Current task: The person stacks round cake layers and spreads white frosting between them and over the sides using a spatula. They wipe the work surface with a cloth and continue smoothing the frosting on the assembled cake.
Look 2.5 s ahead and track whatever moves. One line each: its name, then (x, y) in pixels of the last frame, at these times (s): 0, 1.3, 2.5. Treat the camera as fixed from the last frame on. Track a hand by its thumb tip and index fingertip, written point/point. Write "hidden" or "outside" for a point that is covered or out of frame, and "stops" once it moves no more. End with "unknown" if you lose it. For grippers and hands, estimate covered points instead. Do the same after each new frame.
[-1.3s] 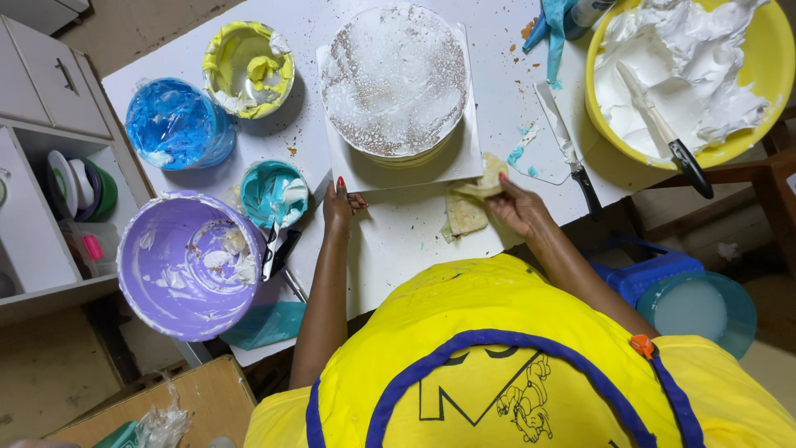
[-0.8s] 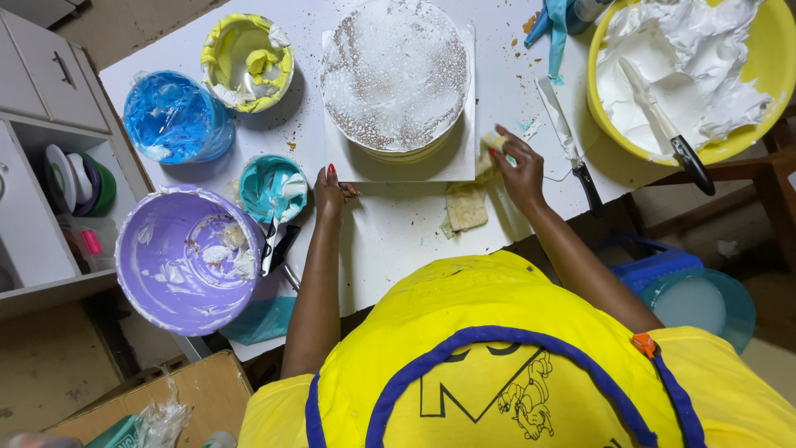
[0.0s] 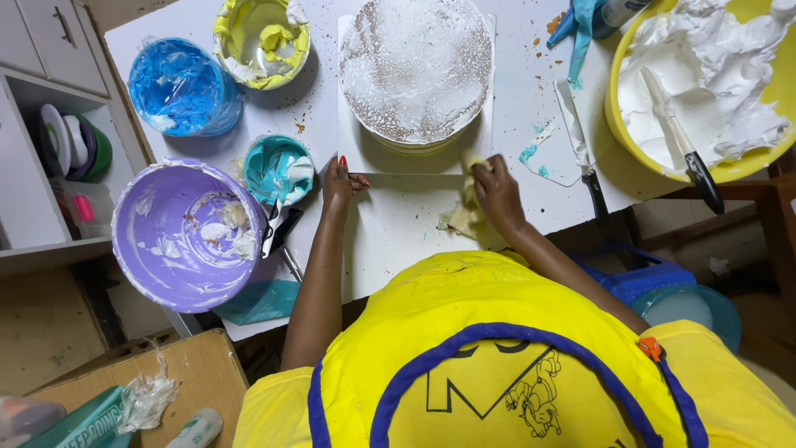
yellowish wiping cloth: (469, 205) (465, 220) (443, 213)
left hand: (341, 163)/(348, 157) (345, 161)/(333, 149) (385, 177)/(381, 166)
right hand: (472, 183)/(468, 178) (478, 214)/(464, 208) (449, 195)/(438, 196)

